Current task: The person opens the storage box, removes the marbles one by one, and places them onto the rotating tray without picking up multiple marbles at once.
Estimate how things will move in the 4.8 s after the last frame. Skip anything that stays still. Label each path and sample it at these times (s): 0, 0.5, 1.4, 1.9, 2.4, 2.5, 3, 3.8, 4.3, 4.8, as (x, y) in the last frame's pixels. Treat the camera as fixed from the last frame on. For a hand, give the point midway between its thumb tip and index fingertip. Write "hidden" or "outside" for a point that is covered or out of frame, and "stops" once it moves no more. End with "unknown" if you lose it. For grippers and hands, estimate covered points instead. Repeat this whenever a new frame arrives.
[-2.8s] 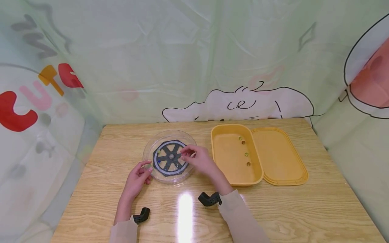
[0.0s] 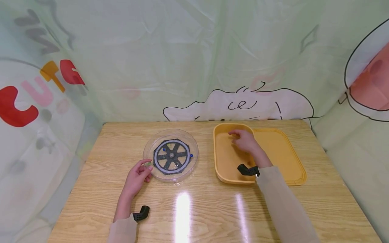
right hand: (239, 137) (235, 138) (230, 139) (236, 136) (237, 139) (236, 140) (233, 145) (224, 147) (225, 147) (226, 144)

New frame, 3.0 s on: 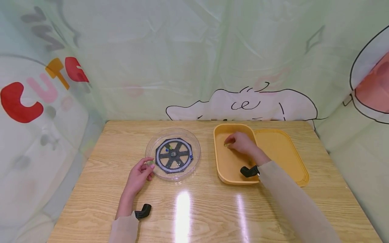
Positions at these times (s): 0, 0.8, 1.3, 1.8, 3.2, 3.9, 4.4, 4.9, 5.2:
yellow-green glass marble: (226, 145) (220, 145) (220, 144) (220, 140) (209, 138) (188, 143) (179, 152) (180, 153) (159, 143)
right hand: (235, 145) (227, 147) (227, 147) (229, 144) (217, 140) (195, 145) (186, 153) stops

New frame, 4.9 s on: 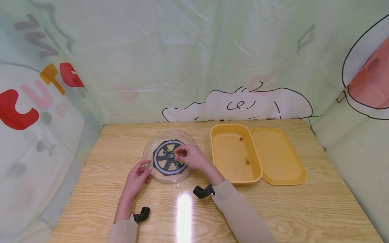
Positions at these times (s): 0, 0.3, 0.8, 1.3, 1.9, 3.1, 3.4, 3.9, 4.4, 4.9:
yellow-green glass marble: (176, 155) (157, 145) stops
right hand: (184, 156) (184, 157) (186, 154) (195, 146) (217, 136) (235, 135) (234, 136) (235, 138) (236, 143) (239, 153)

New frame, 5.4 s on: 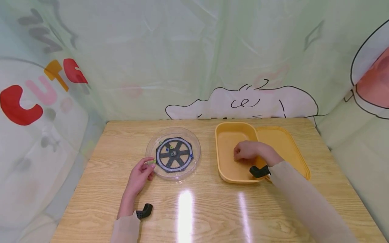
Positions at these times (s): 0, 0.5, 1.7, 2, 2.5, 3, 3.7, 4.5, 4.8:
dark green glass marble: hidden (242, 177) hidden hidden hidden (222, 169) (222, 162) (215, 150) (208, 146)
right hand: (245, 160) (246, 163) (245, 176) (242, 176) (236, 174) (233, 170) (233, 162) (225, 151) (217, 147)

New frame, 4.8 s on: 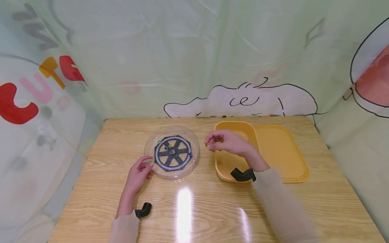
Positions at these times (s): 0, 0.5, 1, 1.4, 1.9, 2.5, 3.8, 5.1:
dark green glass marble: (207, 144) (197, 144) (188, 147) (182, 151) (181, 153) hidden hidden hidden
right hand: (216, 146) (206, 145) (196, 148) (192, 152) (189, 153) (192, 151) (227, 136) (229, 159)

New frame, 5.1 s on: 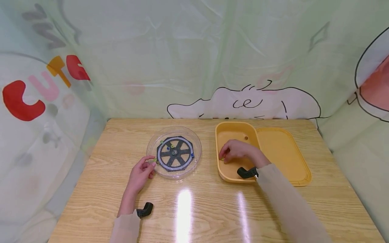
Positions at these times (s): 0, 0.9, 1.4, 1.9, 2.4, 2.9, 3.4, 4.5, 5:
yellow glass marble: (222, 159) (223, 159) (224, 157) (225, 150) (221, 147) (207, 147) (193, 151) (184, 156) (183, 157)
right hand: (231, 160) (231, 160) (232, 157) (234, 151) (228, 148) (215, 148) (201, 152) (193, 157) (193, 157)

